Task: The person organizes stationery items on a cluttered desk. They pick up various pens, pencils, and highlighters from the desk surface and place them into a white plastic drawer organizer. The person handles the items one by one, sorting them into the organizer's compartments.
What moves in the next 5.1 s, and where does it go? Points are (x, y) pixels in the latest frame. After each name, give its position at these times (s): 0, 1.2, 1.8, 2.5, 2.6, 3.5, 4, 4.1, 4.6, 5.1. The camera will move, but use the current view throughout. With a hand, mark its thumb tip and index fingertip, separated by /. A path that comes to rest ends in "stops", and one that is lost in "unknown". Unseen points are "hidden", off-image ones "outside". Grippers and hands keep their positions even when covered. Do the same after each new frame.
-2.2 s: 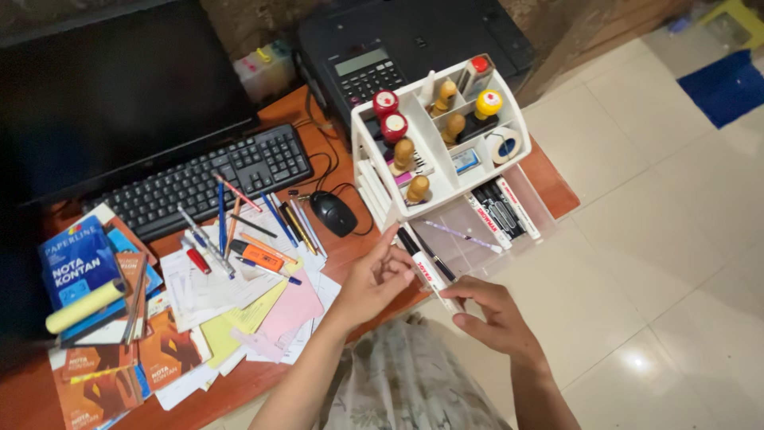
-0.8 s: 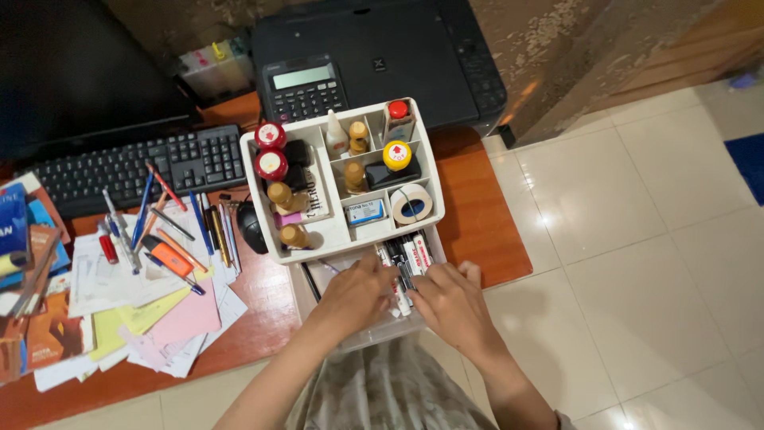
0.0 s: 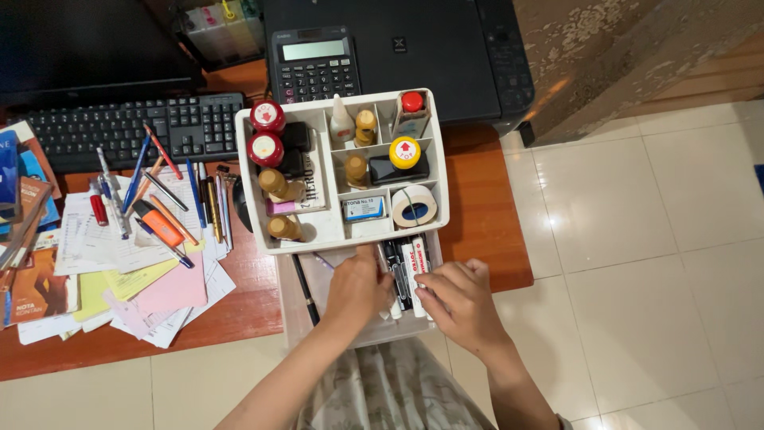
white marker with black cap: (388, 284) (401, 274) stops
black pen with white ends: (205, 197) (205, 197) (205, 197) (205, 197) (205, 197) (205, 197) (205, 197) (205, 197) (221, 188) (221, 189)
left hand: (387, 276)/(369, 256) (383, 314)/(374, 276) (271, 339)/(259, 285) (168, 320)/(143, 265) (168, 315)/(142, 261) (199, 276)/(179, 227) (212, 228)/(201, 185) (217, 218)/(212, 178) (218, 191)/(224, 174) (220, 191)/(224, 179)
right hand: (419, 292)/(418, 281) (404, 299)/(403, 282) (311, 317)/(303, 293) (162, 321)/(152, 271) (163, 316)/(151, 267) (183, 271)/(194, 225) (214, 234)/(216, 194) (223, 228)/(222, 189) (231, 213)/(217, 188) (242, 211)/(240, 208)

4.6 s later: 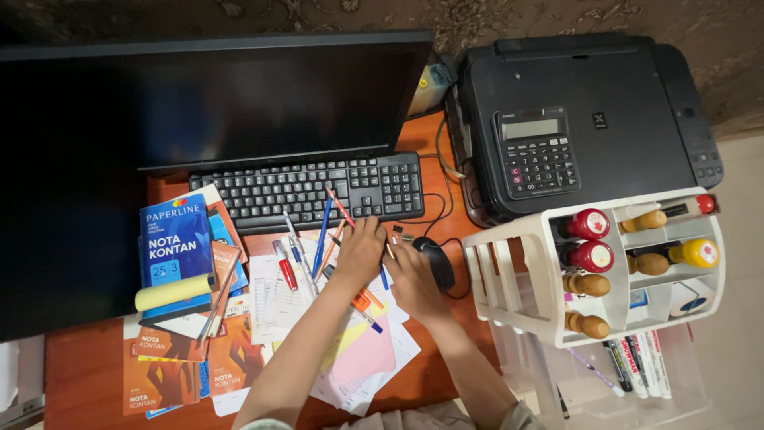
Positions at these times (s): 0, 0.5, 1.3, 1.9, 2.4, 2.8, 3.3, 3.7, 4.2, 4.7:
black pen with white ends: (387, 253) (385, 254) (404, 273) (523, 370) (584, 399) (608, 399) (626, 376) (618, 368) (603, 349) (608, 347)
left hand: (374, 254)/(380, 236) (375, 253)/(379, 240) (402, 277)/(399, 253) (515, 346)/(508, 313) (577, 380)/(563, 345) (619, 400)/(601, 352) (629, 373)/(608, 336) (627, 364)/(605, 332) (637, 361)/(618, 334) (683, 397)/(654, 370)
right hand: (398, 279)/(385, 254) (397, 272)/(393, 269) (413, 307)/(416, 288) outside/(547, 399) outside outside outside/(703, 413) (701, 420)/(689, 399) (694, 406)/(681, 388) (705, 390)/(699, 377)

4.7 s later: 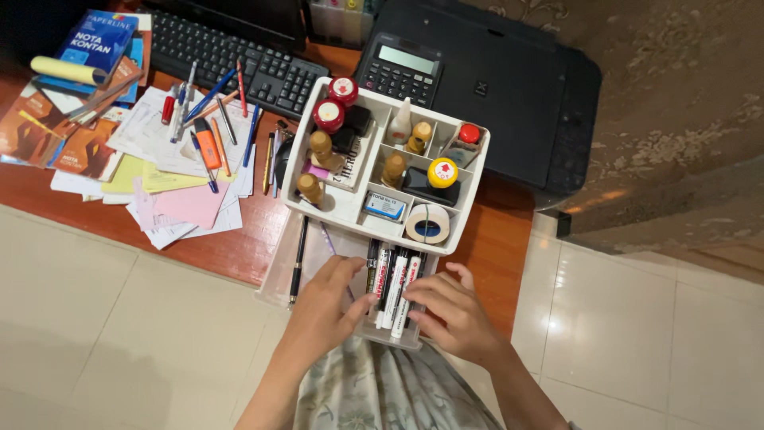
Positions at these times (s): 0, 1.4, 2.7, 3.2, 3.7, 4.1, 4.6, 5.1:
left hand: (375, 295)/(363, 261) (277, 225)/(273, 175) (263, 212)/(250, 164) (198, 222)/(181, 158) (169, 218)/(165, 158) (173, 220)/(166, 158) (184, 213)/(180, 157) (179, 197)/(184, 155)
right hand: (412, 315)/(409, 297) (429, 243)/(464, 218) (339, 255)/(374, 205) (218, 230)/(246, 179) (193, 217)/(228, 177) (155, 224)/(182, 177) (149, 208)/(172, 163) (193, 190)/(214, 159)

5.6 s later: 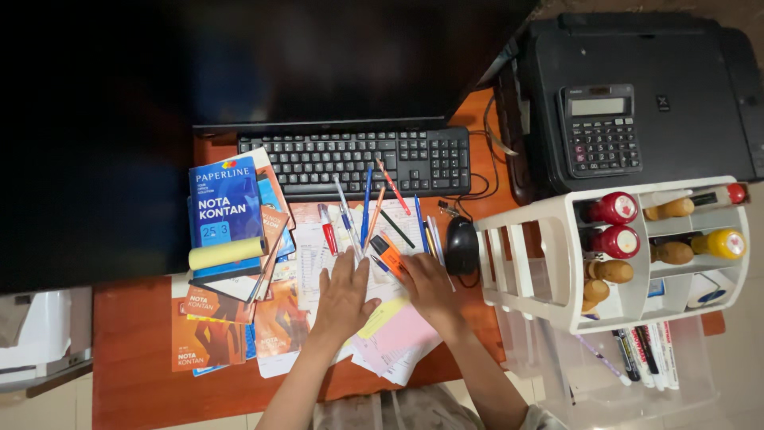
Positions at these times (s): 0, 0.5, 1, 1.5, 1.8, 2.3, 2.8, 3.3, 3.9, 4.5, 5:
orange highlighter: (389, 256) (388, 257) (383, 262) (405, 277) (433, 308) (563, 374) (635, 356) (628, 325) (614, 321) (639, 329) (611, 333)
left hand: (377, 302)/(363, 260) (364, 278)/(361, 267) (371, 286)/(368, 270) (400, 296)/(393, 273) (431, 320)/(412, 261) (572, 390)/(566, 323) (638, 400)/(621, 324) (630, 387)/(630, 351) (628, 380)/(626, 343) (649, 383)/(647, 340) (592, 395)/(583, 363)
right hand: (404, 274)/(404, 258) (397, 274)/(402, 260) (389, 276)/(396, 261) (417, 303)/(418, 284) (450, 354)/(448, 318) outside/(591, 399) (678, 402)/(668, 379) (673, 365)/(658, 344) (657, 356)/(653, 330) (687, 366)/(694, 342) (630, 403)/(637, 367)

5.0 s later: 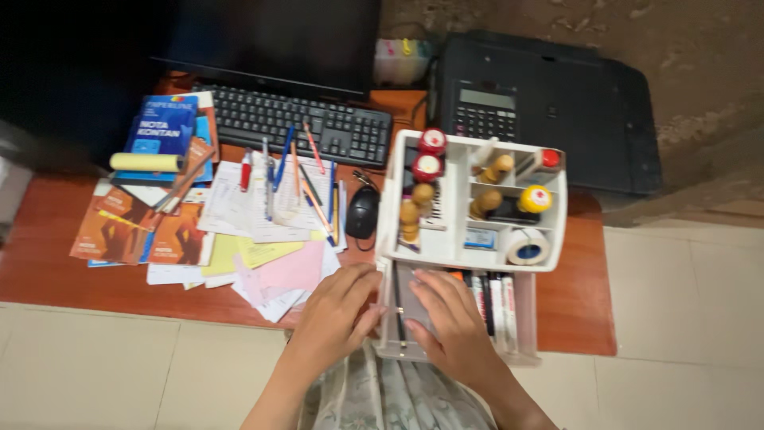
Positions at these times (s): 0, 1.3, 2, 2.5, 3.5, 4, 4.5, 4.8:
red correction pen with clear cap: (246, 172) (246, 172) (246, 172) (252, 162) (257, 170) (248, 169) (248, 187) (264, 201)
left hand: (381, 310)/(376, 276) (249, 240)/(236, 194) (252, 217)/(247, 177) (256, 198)/(257, 177) (257, 182)/(256, 166) (249, 177)/(254, 158) (246, 195)/(254, 170) (260, 209)/(269, 177)
right hand: (411, 323)/(417, 285) (254, 225)/(264, 183) (248, 210)/(256, 171) (257, 209)/(263, 173) (253, 200)/(267, 168) (234, 182)/(249, 148) (228, 206)/(242, 159) (245, 229)/(262, 177)

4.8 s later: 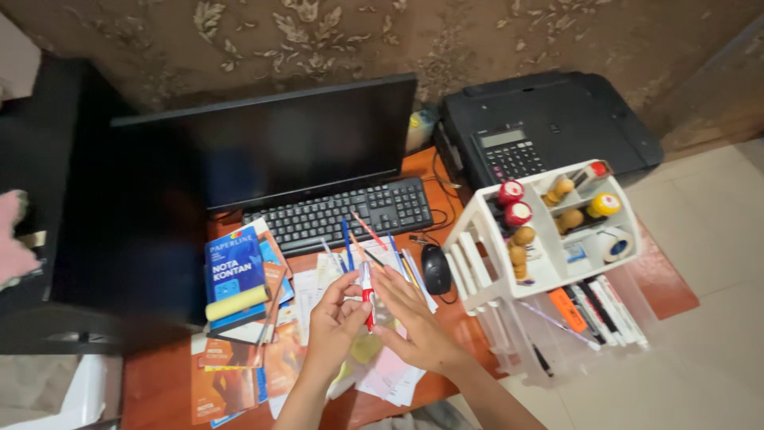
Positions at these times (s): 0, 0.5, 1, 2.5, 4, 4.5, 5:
red correction pen with clear cap: (368, 297) (461, 316) (526, 326) (561, 319) (546, 303) (541, 298) (541, 298)
left hand: (366, 306)/(358, 274) (464, 327)/(445, 288) (528, 333)/(507, 290) (574, 336)/(539, 294) (561, 336)/(552, 317) (582, 360)/(565, 332) (465, 385)/(441, 354)
right hand: (376, 331)/(374, 277) (482, 363)/(476, 300) (551, 369)/(544, 307) (604, 351)/(584, 321) (584, 335)/(569, 315) (597, 348)/(582, 324) (497, 397)/(485, 357)

